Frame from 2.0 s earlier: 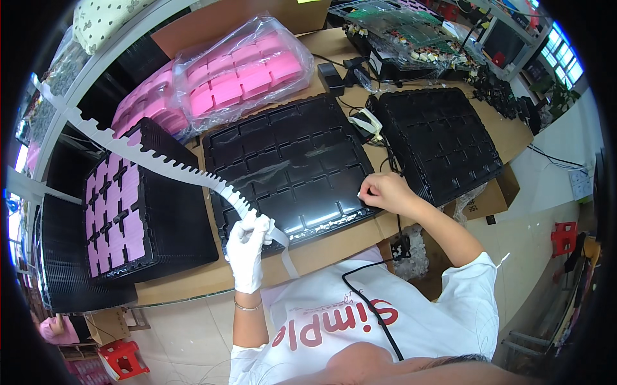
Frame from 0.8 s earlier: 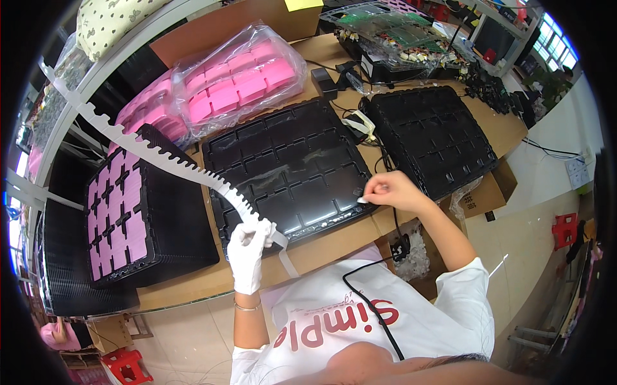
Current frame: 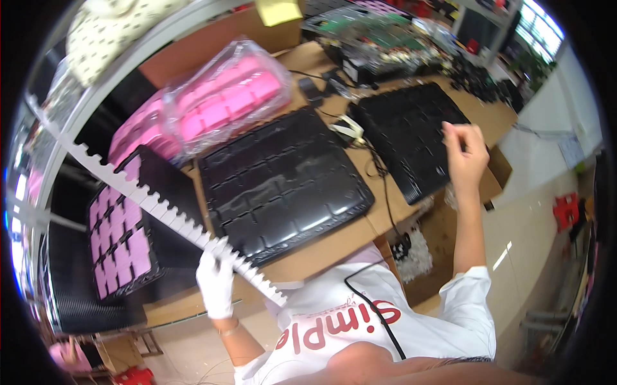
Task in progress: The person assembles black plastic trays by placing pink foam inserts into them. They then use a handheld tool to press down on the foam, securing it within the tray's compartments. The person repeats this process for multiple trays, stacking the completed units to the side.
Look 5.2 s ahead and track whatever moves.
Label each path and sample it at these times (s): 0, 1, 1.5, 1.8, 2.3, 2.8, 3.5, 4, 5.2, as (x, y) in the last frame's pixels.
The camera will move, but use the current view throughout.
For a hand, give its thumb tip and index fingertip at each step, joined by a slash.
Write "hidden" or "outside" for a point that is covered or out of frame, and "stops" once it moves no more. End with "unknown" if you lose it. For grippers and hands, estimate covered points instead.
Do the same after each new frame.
long white notched strip of adhesive tabs: (162, 210) (130, 182) (147, 162) (165, 200) stops
black plastic compartment tray: (284, 186) (284, 186) (284, 186) (284, 186) (284, 186) (284, 186) (284, 186) (284, 186) (254, 165)
pink foam insert sheet: (228, 96) (219, 99) (216, 103) (242, 117) (272, 171) (273, 175) (277, 181) (281, 178) (252, 157)
left hand: (227, 255)/(224, 244) (239, 132)/(233, 125) (181, 148)/(209, 135) (207, 148)/(211, 144) (234, 232)/(233, 248) (229, 247)/(232, 262) (232, 178)/(222, 168) (225, 166)/(215, 165) (176, 229)/(159, 210)
right hand: (446, 128)/(449, 127) (243, 103)/(245, 99) (251, 83)/(251, 73) (289, 109)/(288, 110) (338, 181)/(341, 165) (341, 186)/(343, 160) (311, 139)/(311, 129) (308, 127)/(309, 120) (381, 165)/(358, 140)

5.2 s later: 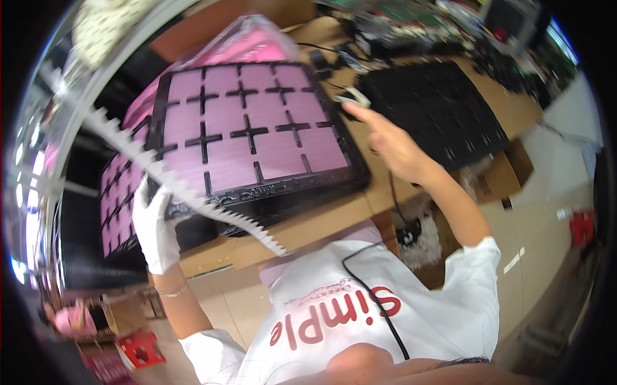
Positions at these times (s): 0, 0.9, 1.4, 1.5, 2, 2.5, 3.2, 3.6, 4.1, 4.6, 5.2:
long white notched strip of adhesive tabs: (164, 175) (164, 175) (164, 175) (164, 175) (155, 208) (177, 167) (164, 173) (165, 169) (179, 159) (183, 156) (183, 161)
black plastic compartment tray: (246, 130) (111, 198) (116, 195) stops
pink foam insert sheet: (246, 123) (108, 197) (113, 194) stops
small white adhesive tab: hidden hidden hidden hidden hidden (246, 221) (221, 161) (229, 135) (230, 134) (232, 133) (225, 130)
left hand: (167, 188)/(156, 172) (148, 211)/(137, 192) (158, 207)/(151, 193) (183, 205)/(167, 186) (189, 231)/(212, 214) (233, 211)/(236, 208) (218, 201)/(220, 200) (223, 199)/(225, 199) (226, 200)/(229, 198) (228, 201)/(231, 199) (223, 201)/(226, 201)
right hand: (373, 135)/(352, 108) (361, 146)/(341, 136) (347, 160)/(333, 157) (339, 168)/(327, 163) (264, 248)/(264, 243) (253, 225)/(255, 218) (225, 159)/(226, 157) (229, 131)/(233, 128) (231, 129)/(232, 127) (232, 130)/(236, 122) (221, 121)/(219, 125)

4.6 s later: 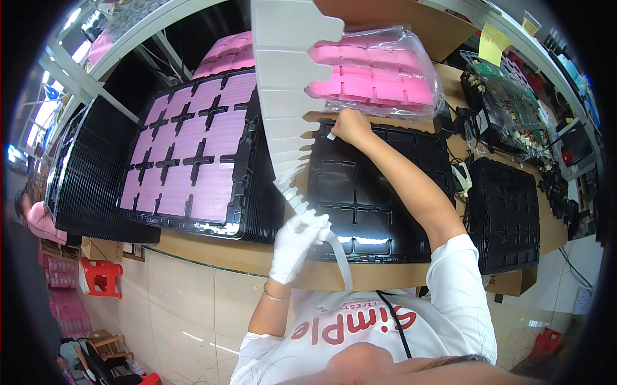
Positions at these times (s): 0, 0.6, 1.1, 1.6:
long white notched strip of adhesive tabs: (285, 140) (283, 147) (279, 155) (274, 180)
small white adhesive tab: (332, 136) (344, 138) hidden hidden
small white adhesive tab: hidden hidden (342, 240) (325, 242)
left hand: (322, 220)/(322, 216) (317, 218)/(317, 217) (327, 226)/(329, 225) (303, 245)/(298, 238)
right hand: (335, 132)/(341, 126) (345, 125)/(340, 129) (348, 243)/(348, 239) (328, 238)/(330, 234)

